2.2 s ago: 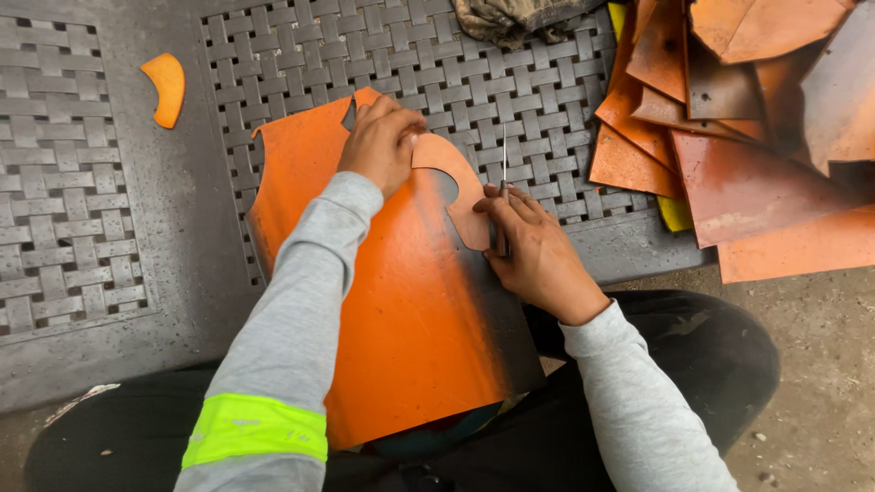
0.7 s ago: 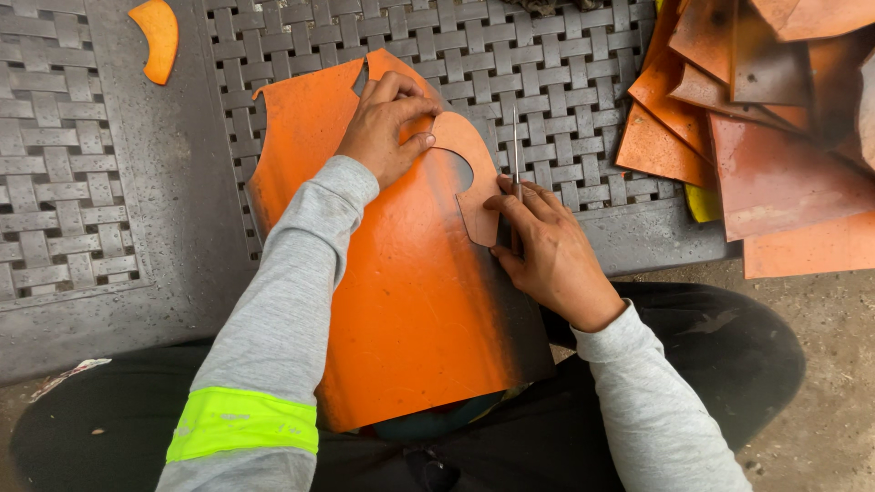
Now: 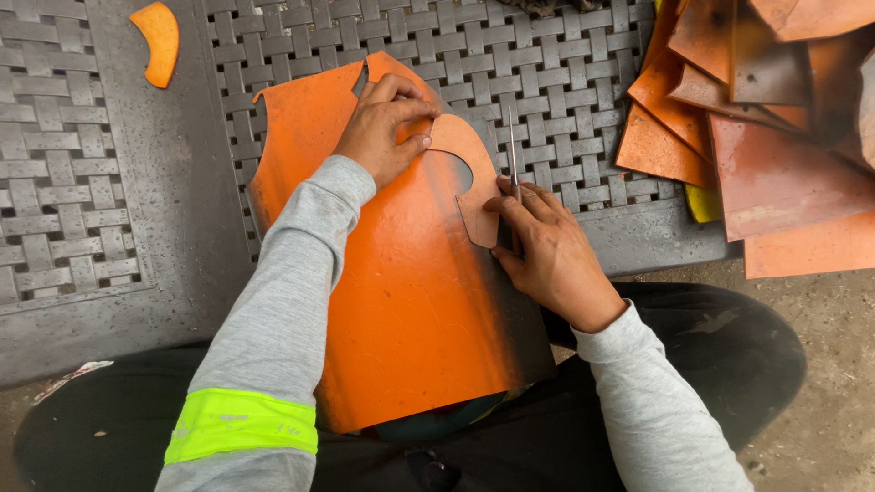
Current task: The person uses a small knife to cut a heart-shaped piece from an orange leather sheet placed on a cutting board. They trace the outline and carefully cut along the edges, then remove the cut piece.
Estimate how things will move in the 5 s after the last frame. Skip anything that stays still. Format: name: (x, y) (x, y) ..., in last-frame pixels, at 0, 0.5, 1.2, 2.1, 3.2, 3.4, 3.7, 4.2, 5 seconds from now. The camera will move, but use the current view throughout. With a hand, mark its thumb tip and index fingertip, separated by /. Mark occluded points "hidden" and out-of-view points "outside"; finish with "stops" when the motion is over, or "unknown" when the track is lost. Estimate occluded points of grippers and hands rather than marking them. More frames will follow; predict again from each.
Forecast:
curved tan template piece: (481, 167) (480, 167) (482, 174) (478, 169) (484, 171) (487, 173) (489, 180) (490, 184) (484, 223)
wooden-handled awl: (514, 186) (514, 184) (590, 163) (502, 76) (516, 86) (532, 121) (549, 175) (541, 249) (478, 322)
left hand: (429, 143)/(434, 117) (430, 140)/(433, 111) (490, 230)/(464, 147) (478, 232)/(458, 157) (480, 229)/(464, 155) (483, 231)/(467, 157) (484, 233)/(470, 159) (487, 237)/(472, 156) (478, 187)/(475, 147)
right hand: (498, 252)/(490, 205) (496, 250)/(488, 201) (571, 155)/(569, 133) (486, 71)/(484, 84) (492, 85)/(505, 100) (504, 119)/(518, 130) (523, 167)/(540, 182) (521, 240)/(535, 256) (466, 315)/(470, 294)

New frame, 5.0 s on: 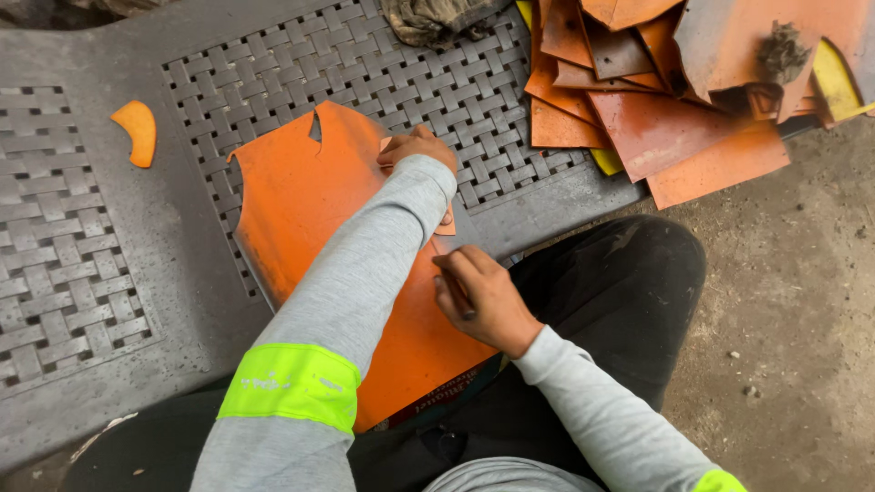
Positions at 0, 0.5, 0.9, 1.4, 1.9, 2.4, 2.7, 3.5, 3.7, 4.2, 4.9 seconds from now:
curved tan template piece: (446, 219) (446, 209) (447, 208) (447, 221) (398, 141) (400, 143) (398, 144) (400, 137) (399, 133) (430, 165) (430, 178)
wooden-handled awl: (453, 284) (434, 263) (429, 255) (462, 262) (590, 147) (359, 76) (359, 85) (395, 37) (447, 47) (429, 120) (425, 135)
left hand: (432, 188)/(422, 157) (413, 180)/(419, 163) (421, 189)/(419, 150) (430, 190)/(422, 150) (439, 184)/(423, 155) (458, 164)/(427, 139) (460, 173)/(434, 149) (447, 160)/(421, 151) (434, 160)/(423, 151) (447, 212)/(368, 128) (448, 217)/(386, 134)
right hand: (441, 282)/(439, 262) (422, 253)/(420, 229) (415, 251)/(422, 234) (445, 252)/(446, 244) (547, 145)/(546, 138) (352, 91)/(364, 95) (353, 98)/(362, 100) (386, 56)/(390, 53) (429, 54)/(432, 59) (414, 130)/(413, 127) (409, 147)/(398, 138)

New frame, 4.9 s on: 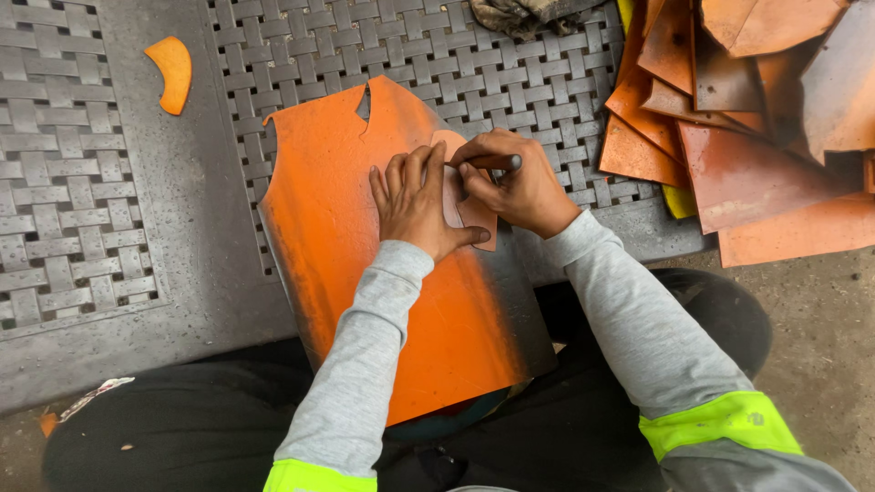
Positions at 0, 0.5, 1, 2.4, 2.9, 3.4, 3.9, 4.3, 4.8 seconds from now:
curved tan template piece: (476, 202) (472, 215) (458, 155) (476, 215) (469, 174) (408, 294) (302, 311) (374, 300) (586, 190)
wooden-handled awl: (487, 163) (482, 171) (454, 210) (455, 149) (622, 170) (601, 187) (579, 195) (481, 292) (633, 185)
left hand: (485, 247)/(439, 144) (483, 248)/(440, 152) (466, 224)/(440, 149) (482, 248)/(440, 152) (503, 237)/(471, 208) (400, 364)/(395, 317) (311, 360)/(273, 330) (369, 361)/(352, 326) (378, 403)/(396, 411)
right hand: (465, 171)/(456, 159) (462, 177)/(465, 168) (449, 215)/(456, 198) (451, 170)/(454, 167) (587, 157)/(580, 158) (577, 170)/(568, 164) (569, 179)/(560, 179) (448, 301)/(440, 273) (618, 164)/(628, 158)

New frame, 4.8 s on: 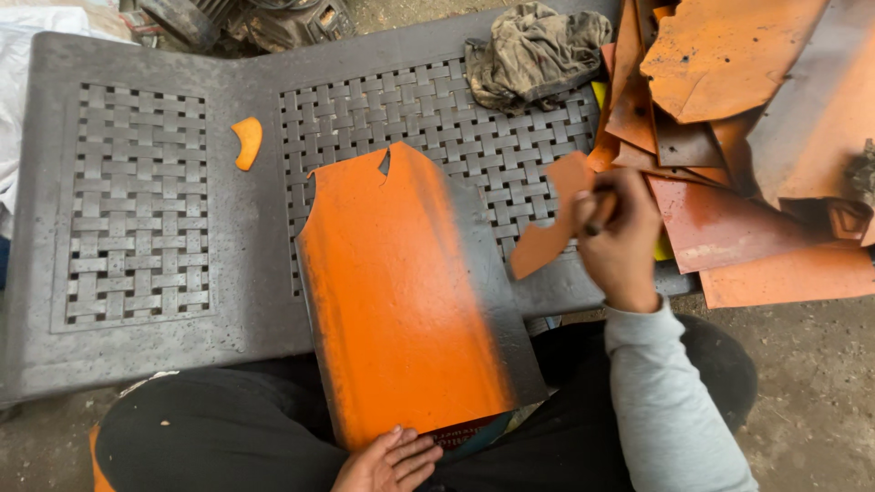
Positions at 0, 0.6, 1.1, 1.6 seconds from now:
curved tan template piece: (562, 216) (556, 242) (543, 227) (538, 219)
wooden-handled awl: (602, 210) (585, 214) (572, 208) (566, 205)
left hand: (395, 426)/(412, 440) (419, 398)/(393, 387) (497, 292)/(468, 232) (495, 332)/(487, 294)
right hand: (586, 193)/(594, 188) (569, 207)/(576, 208) (552, 201)/(565, 198) (548, 197)/(561, 194)

